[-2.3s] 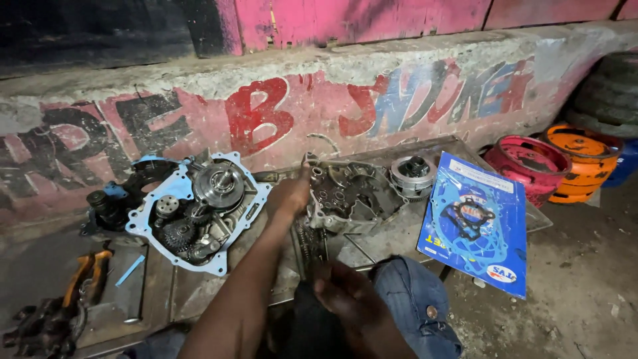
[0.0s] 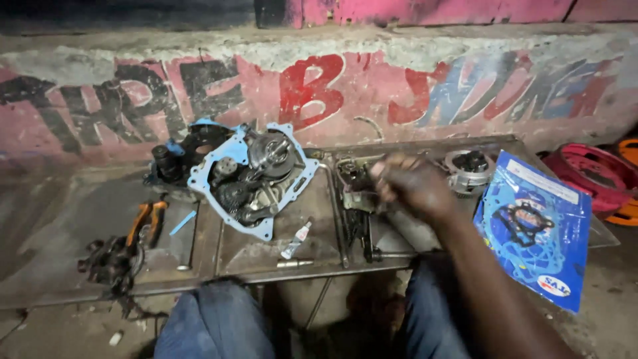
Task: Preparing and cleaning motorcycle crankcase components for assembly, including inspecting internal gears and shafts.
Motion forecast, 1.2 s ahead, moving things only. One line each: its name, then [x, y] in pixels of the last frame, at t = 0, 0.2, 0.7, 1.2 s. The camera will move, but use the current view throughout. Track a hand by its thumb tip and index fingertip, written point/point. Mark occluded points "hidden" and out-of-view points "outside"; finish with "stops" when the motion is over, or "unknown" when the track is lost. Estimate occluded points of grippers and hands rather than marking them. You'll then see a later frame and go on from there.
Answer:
left hand: [118, 312]/[120, 294] [147, 298]/[149, 282] [383, 209]/[400, 180] [258, 98]/[321, 81]
right hand: [376, 185]/[371, 179] [329, 257]/[325, 250] [366, 220]/[359, 219] [341, 208]/[345, 165]

